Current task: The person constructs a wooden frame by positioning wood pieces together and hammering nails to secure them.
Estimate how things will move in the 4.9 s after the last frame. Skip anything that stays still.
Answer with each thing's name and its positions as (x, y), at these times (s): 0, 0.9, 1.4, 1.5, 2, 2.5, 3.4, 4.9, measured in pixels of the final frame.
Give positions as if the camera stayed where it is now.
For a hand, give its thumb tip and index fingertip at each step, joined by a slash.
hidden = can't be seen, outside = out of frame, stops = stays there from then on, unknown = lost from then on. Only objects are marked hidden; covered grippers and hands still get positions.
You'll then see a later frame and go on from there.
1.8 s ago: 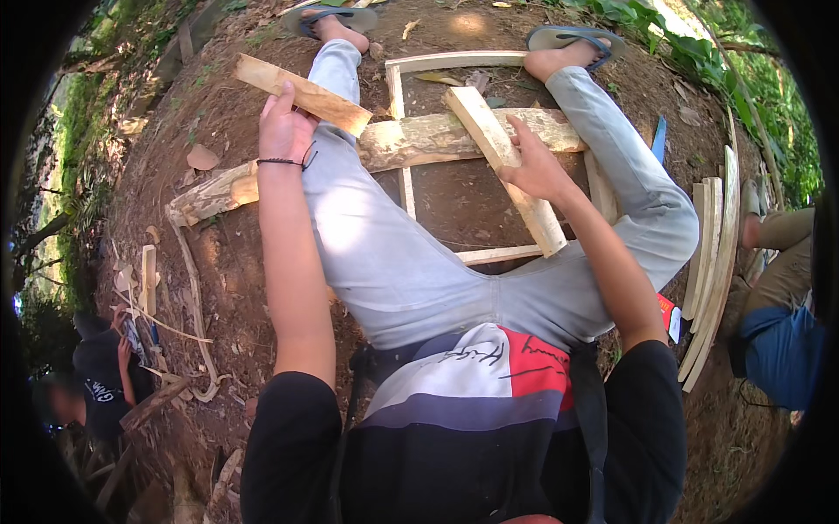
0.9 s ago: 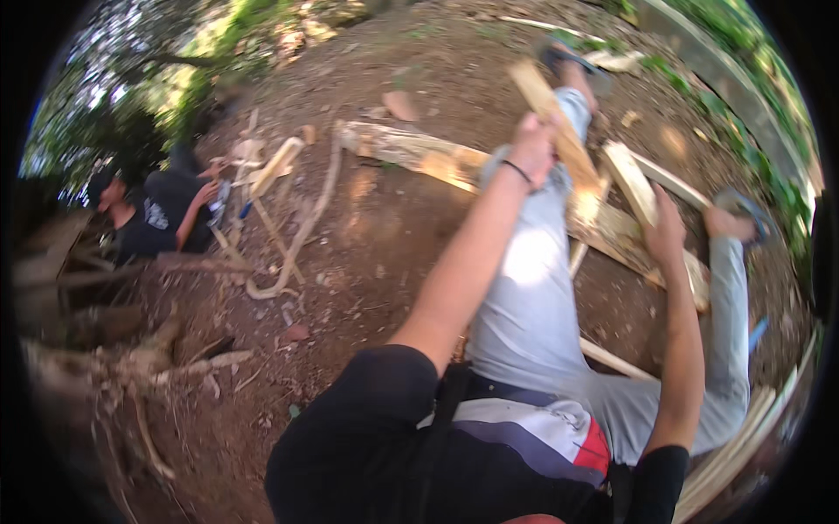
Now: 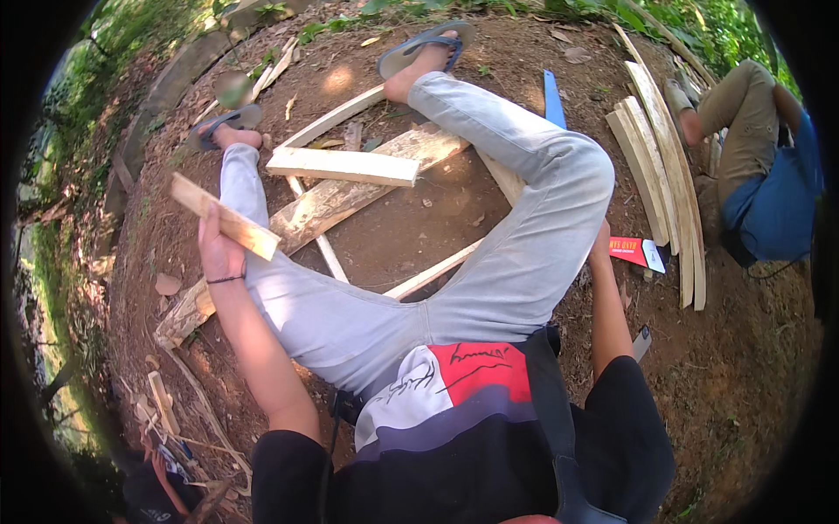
thin flat wooden slat: (225, 217) (335, 212) (335, 212) (335, 212) (335, 212) (335, 212) (321, 218) (358, 218)
thick pale wooden block: (343, 165) (343, 165) (343, 165) (343, 165) (350, 157) (355, 150) (344, 144) (340, 148)
hand saw with red handle: (554, 105) (713, 135) (169, 309) (156, 357) (221, 421) (226, 414) stops
left hand: (211, 206)/(217, 201) (446, 226)/(420, 202) (234, 365)/(231, 337) (207, 392)/(205, 375) (234, 407)/(235, 399) (245, 306)/(232, 301) (326, 210)/(312, 217) (361, 209)/(364, 199)
right hand: (584, 207)/(585, 203) (717, 172)/(706, 168) (381, 180)/(367, 182) (403, 179)/(393, 174) (416, 161)/(432, 151) (413, 152)/(418, 155) (406, 129)/(416, 122) (404, 159)/(398, 132)

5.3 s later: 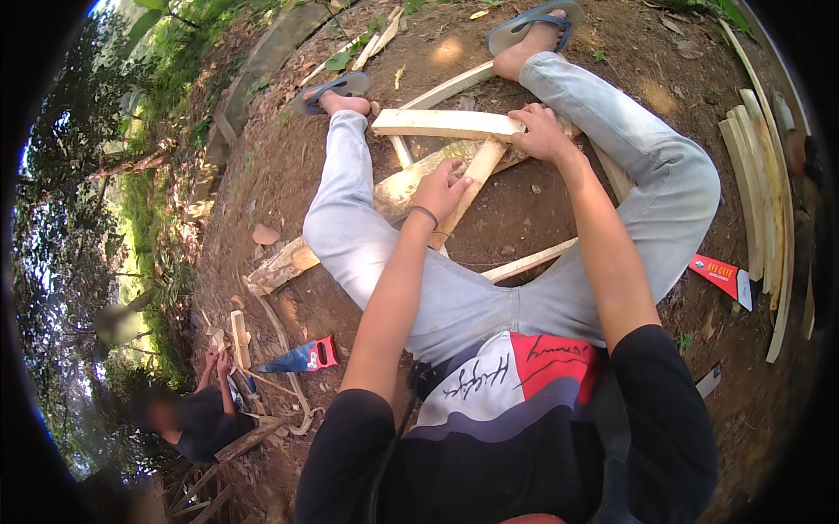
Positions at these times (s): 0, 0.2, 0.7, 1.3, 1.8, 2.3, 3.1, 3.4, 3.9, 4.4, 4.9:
thin flat wooden slat: (467, 191) (471, 180) (480, 183) (469, 191) (467, 186) (475, 187) (481, 180) (481, 182) (481, 180) (489, 187) (488, 187)
left hand: (470, 184)/(460, 170) (478, 194)/(462, 162) (478, 208)/(468, 172) (478, 209)/(460, 180) (479, 206)/(456, 177) (487, 203)/(465, 175) (490, 202)/(470, 178) (490, 203)/(472, 180) (490, 199)/(471, 183) (494, 207)/(478, 187) (496, 206)/(478, 184)
right hand: (513, 137)/(510, 116) (505, 137)/(506, 113) (498, 140)/(500, 111) (509, 132)/(512, 111) (505, 135)/(506, 113) (512, 134)/(512, 111) (513, 133)/(508, 109) (509, 133)/(507, 107) (505, 128)/(506, 103) (500, 137)/(501, 106) (491, 139)/(502, 113)

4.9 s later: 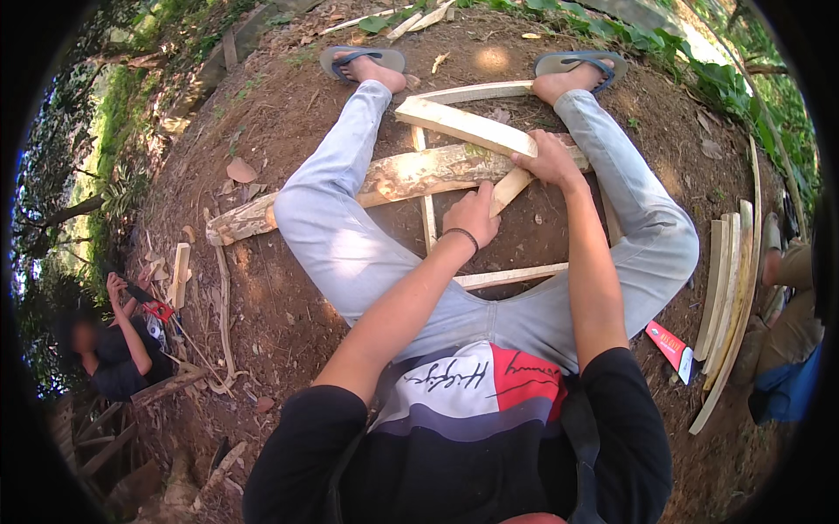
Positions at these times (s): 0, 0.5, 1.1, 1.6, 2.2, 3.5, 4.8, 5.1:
thin flat wooden slat: (496, 200) (494, 197) (489, 189) (472, 209) (484, 195) (473, 208) (482, 213) (484, 210)
thick pale wooden block: (468, 127) (516, 107) (516, 113) (517, 113) (516, 113) (516, 116) (552, 117) (555, 120)
left hand: (496, 221)/(487, 193) (502, 219)/(481, 198) (495, 214)/(479, 195) (490, 212)/(461, 197) (485, 220)/(470, 201) (487, 221)/(472, 200) (490, 228)/(475, 210) (490, 225)/(475, 207)
right hand: (514, 157)/(530, 137) (528, 150)/(558, 151) (522, 159)/(553, 158) (519, 156)/(555, 156) (521, 152)/(553, 154) (529, 135)/(530, 154) (533, 142)/(528, 162) (536, 145)/(542, 163)

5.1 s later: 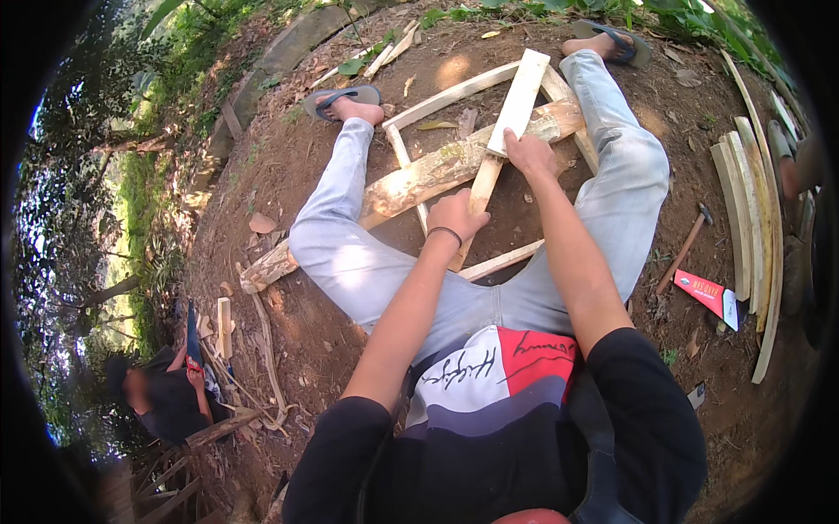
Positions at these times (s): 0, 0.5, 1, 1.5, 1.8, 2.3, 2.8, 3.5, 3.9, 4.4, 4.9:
thin flat wooden slat: (476, 206) (475, 208) (467, 206) (456, 206) (455, 204) (458, 197) (460, 195) stops
thick pale wooden block: (519, 102) (516, 103) (516, 102) (512, 104) (514, 103) (512, 101) (531, 93) (509, 110) (501, 116) stops
left hand: (485, 218)/(468, 205) (490, 218)/(470, 202) (483, 215)/(463, 201) (472, 212)/(452, 195) (471, 210)/(449, 195) (470, 206)/(455, 197) (474, 206)/(457, 199) (477, 209)/(460, 202) stops
right hand: (508, 131)/(523, 147) (503, 132)/(513, 156) (500, 129)/(511, 158) (497, 131)/(508, 159) (499, 130)/(509, 158) (499, 127)/(509, 151) (540, 119)/(541, 130) (562, 108)/(558, 113) (554, 101)/(554, 103) stops

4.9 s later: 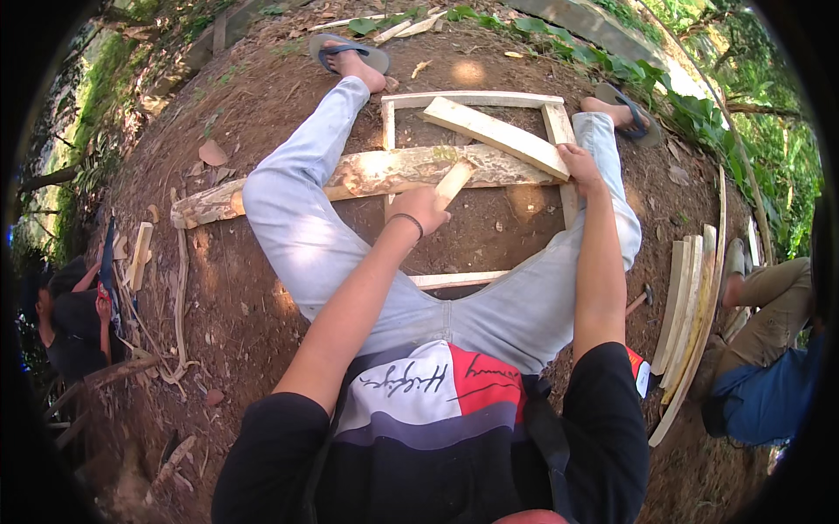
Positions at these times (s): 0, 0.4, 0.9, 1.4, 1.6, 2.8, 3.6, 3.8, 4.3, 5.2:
thick pale wooden block: (498, 136) (494, 134) (490, 127) (487, 124) (488, 122) (560, 115) (614, 266) (546, 213) (545, 216) (544, 185)
left hand: (448, 220)/(433, 205) (448, 219)/(432, 206) (446, 219)/(432, 205) (446, 219)/(431, 204) (447, 219)/(431, 204) (449, 219)/(432, 206) (465, 214)/(449, 198) (450, 211)/(436, 197) stops
right hand: (558, 147)/(553, 148) (554, 145)/(546, 147) (545, 148)/(548, 147) (531, 148)/(539, 144) (524, 154)/(538, 141) (585, 150)/(570, 163) (636, 288)/(619, 284) (575, 257)/(558, 264) (565, 258)/(551, 271) (540, 232)/(571, 211)

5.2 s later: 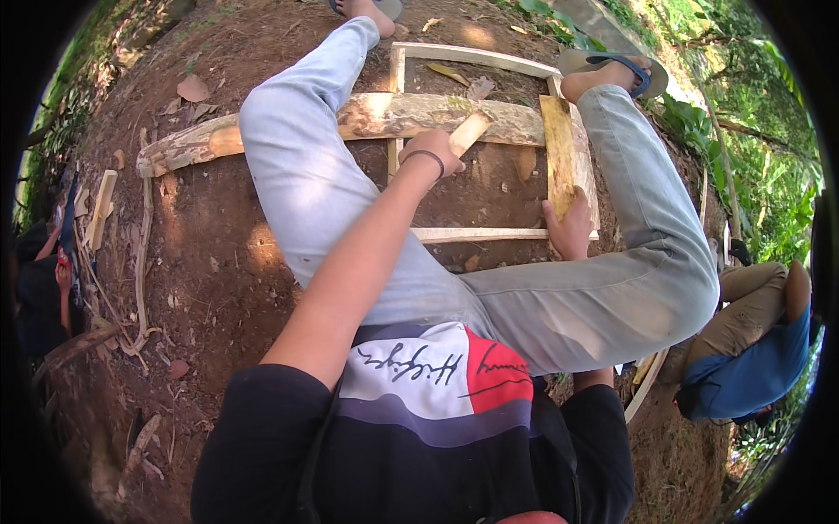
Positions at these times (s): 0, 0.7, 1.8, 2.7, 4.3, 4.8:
thin flat wooden slat: (455, 147) (450, 147) (507, 178) (514, 170) (507, 156) (506, 156)
thick pale wooden block: (560, 157) (573, 149) (609, 309) stops
left hand: (461, 170)/(444, 153) (461, 167)/(446, 152) (519, 166)/(512, 165) (522, 155)/(516, 156) (516, 142)/(507, 145) (514, 134)/(504, 143)
right hand: (547, 205)/(580, 188) (556, 201)/(587, 186) (674, 237)/(681, 230) (561, 169)/(555, 167) (560, 172)/(555, 171) (581, 165)/(571, 164)

